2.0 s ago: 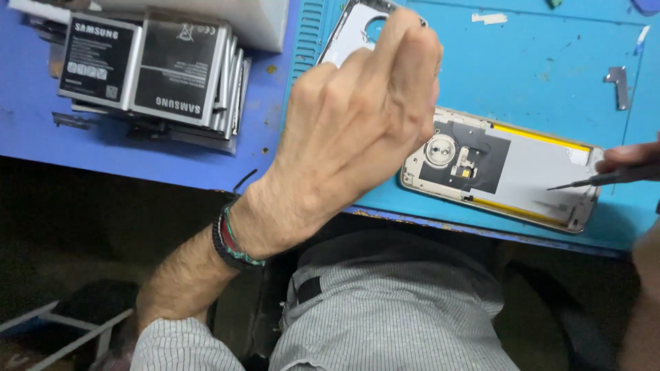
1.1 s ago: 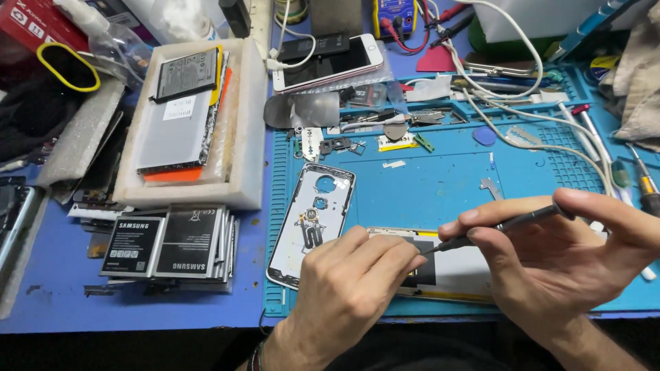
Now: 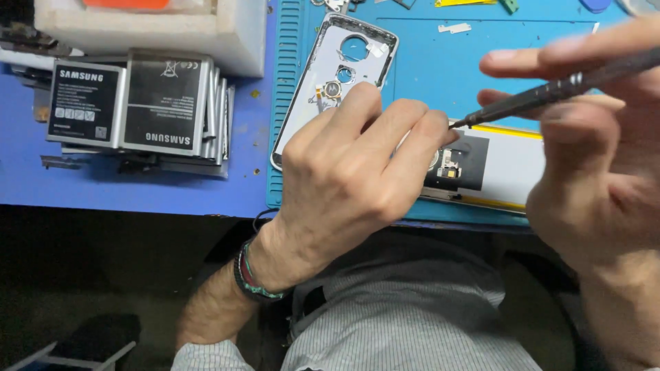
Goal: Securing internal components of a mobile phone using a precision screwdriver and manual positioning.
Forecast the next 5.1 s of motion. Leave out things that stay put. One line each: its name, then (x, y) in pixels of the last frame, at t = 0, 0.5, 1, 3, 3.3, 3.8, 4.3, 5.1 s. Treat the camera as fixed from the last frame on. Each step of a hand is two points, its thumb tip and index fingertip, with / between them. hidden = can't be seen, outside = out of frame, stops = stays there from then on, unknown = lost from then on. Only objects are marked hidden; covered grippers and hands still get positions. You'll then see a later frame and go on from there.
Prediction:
dark grey precision screwdriver: (557, 91) (512, 93) (498, 101) (577, 162) (579, 152) (557, 123) (541, 118) (508, 110)
left hand: (458, 113)/(413, 146) (389, 114)/(395, 138) (399, 118)/(394, 135) (321, 50)/(345, 79) (331, 35)/(329, 51) (428, 131)/(424, 161) (433, 127)/(426, 113) (363, 130)/(424, 102)
right hand: (560, 87)/(539, 69) (490, 87)/(532, 46) (479, 102)/(538, 40) (607, 171)/(585, 149) (636, 154)/(593, 137) (635, 107)/(587, 93) (623, 94)/(558, 97) (491, 102)/(548, 73)

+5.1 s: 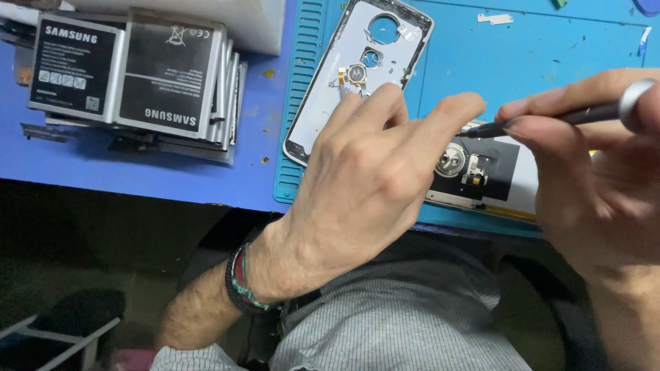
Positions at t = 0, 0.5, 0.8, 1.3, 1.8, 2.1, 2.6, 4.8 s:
dark grey precision screwdriver: (562, 120) (525, 109) (530, 116) (547, 116) (541, 105) (526, 112) (535, 113) hidden
left hand: (394, 127)/(470, 102) (400, 100)/(450, 95) (297, 55)/(355, 14) (340, 50)/(362, 71) (369, 41)/(377, 74) (399, 53)/(395, 90) (358, 3)/(373, 53) (385, 52)/(382, 73)
right hand: (536, 107)/(630, 83) (583, 110)/(597, 73) (573, 121)/(605, 78) (516, 102)/(613, 81) (543, 92)/(640, 48) (508, 117)/(625, 64) (504, 107)/(626, 71) unknown

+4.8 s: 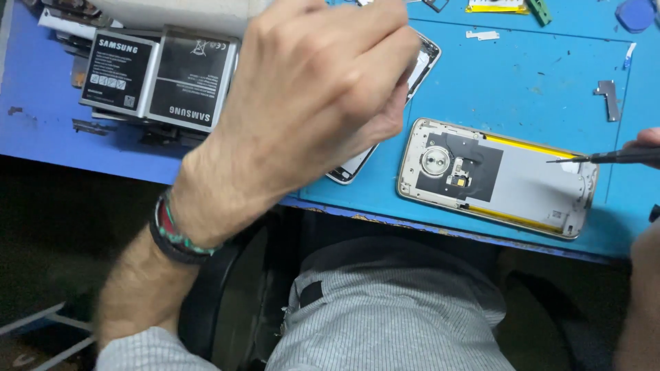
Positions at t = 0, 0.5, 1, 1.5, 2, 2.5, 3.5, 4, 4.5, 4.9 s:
dark grey precision screwdriver: hidden (554, 140) (550, 147) (550, 152) (518, 152) (469, 154) (513, 144) (470, 156) (502, 152) (470, 159)
left hand: (380, 60)/(375, 77) (444, 148)/(431, 128) (445, 144)/(434, 115) (445, 145)/(430, 126) (433, 183)/(436, 121) (433, 193)/(373, 57) (375, 71)/(387, 103) (415, 65)/(403, 101) unknown

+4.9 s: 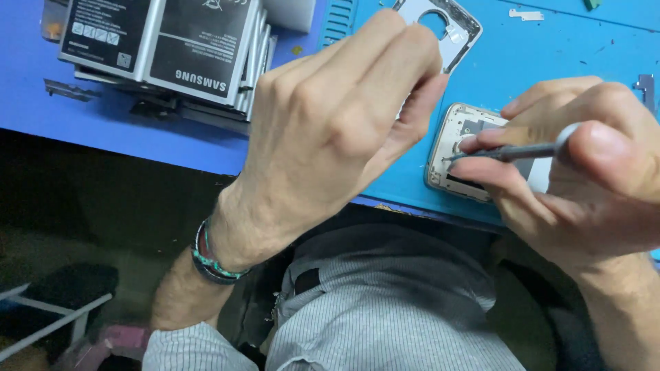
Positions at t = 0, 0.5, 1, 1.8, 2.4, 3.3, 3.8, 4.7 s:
dark grey precision screwdriver: (516, 153) (558, 140) (571, 157) (571, 172) (555, 199) (551, 185) (545, 188) (542, 191)
left hand: (429, 52)/(407, 86) (437, 121)/(432, 143) (461, 151)/(457, 151) (472, 158)/(459, 164) (455, 147)/(421, 186) (469, 178)/(438, 178) (421, 155)/(391, 193) (399, 175)/(406, 191)
right hand: (464, 159)/(586, 117) (514, 141)/(592, 119) (617, 144)/(590, 133) (570, 157)/(573, 186) (551, 178)/(542, 174) (541, 164)/(507, 175) (541, 196)/(554, 169) (522, 211)/(533, 186)

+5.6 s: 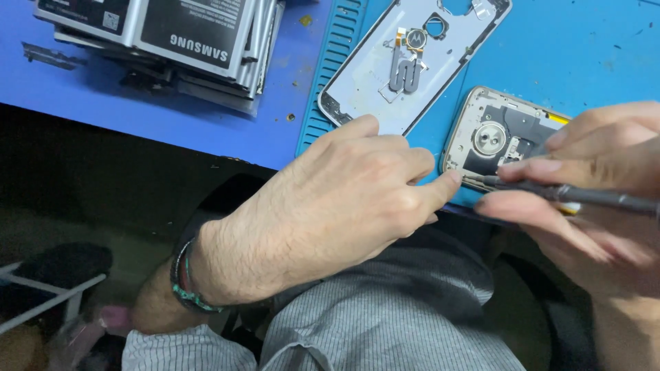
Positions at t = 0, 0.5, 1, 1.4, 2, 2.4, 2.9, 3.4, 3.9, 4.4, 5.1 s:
dark grey precision screwdriver: (567, 194) (571, 185) (633, 197) (645, 204) (626, 211) (632, 203) outside (641, 78) (625, 96) (649, 74) (634, 77)
left hand: (414, 178)/(421, 188) (435, 203)/(442, 175) (476, 158)/(421, 165) (454, 15)/(449, 47) outside/(473, 33) outside (538, 39)/(486, 98) (531, 52)/(514, 73) (520, 46)/(514, 88) (505, 59)/(480, 115) (498, 62)/(470, 113)
right hand: (481, 204)/(516, 165) (509, 151)/(517, 178) outside/(606, 185) (646, 210)/(637, 179) outside/(629, 195) outside/(639, 186) outside outside (622, 89)/(614, 98) (651, 39)/(610, 66) (629, 62)/(592, 77)

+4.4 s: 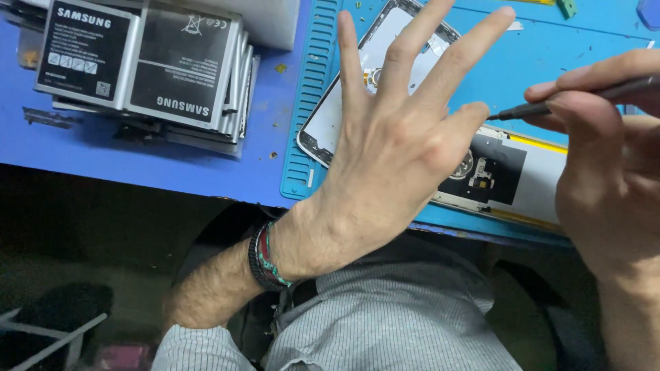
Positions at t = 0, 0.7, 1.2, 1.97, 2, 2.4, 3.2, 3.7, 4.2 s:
dark grey precision screwdriver: (583, 99) (574, 100) (558, 89) (560, 99) (560, 97) (546, 96) (553, 97) (569, 99) (610, 116)
left hand: (459, 91)/(443, 142) (454, 94)/(434, 141) (374, 62)/(433, 52) (330, 73)/(365, 38) (340, 75)/(368, 39) (383, 112)/outside (393, 132)/(365, 85) (288, 57)/(333, 24) (313, 12)/(339, 36)
right hand: (579, 71)/(550, 92) (567, 88)/(540, 101) (602, 89)/(581, 10) (538, 108)/(521, 94) (535, 116)/(521, 89) (539, 87)/(537, 44) (509, 90)/(518, 98) (534, 91)/(538, 78) (585, 101)/(590, 88)

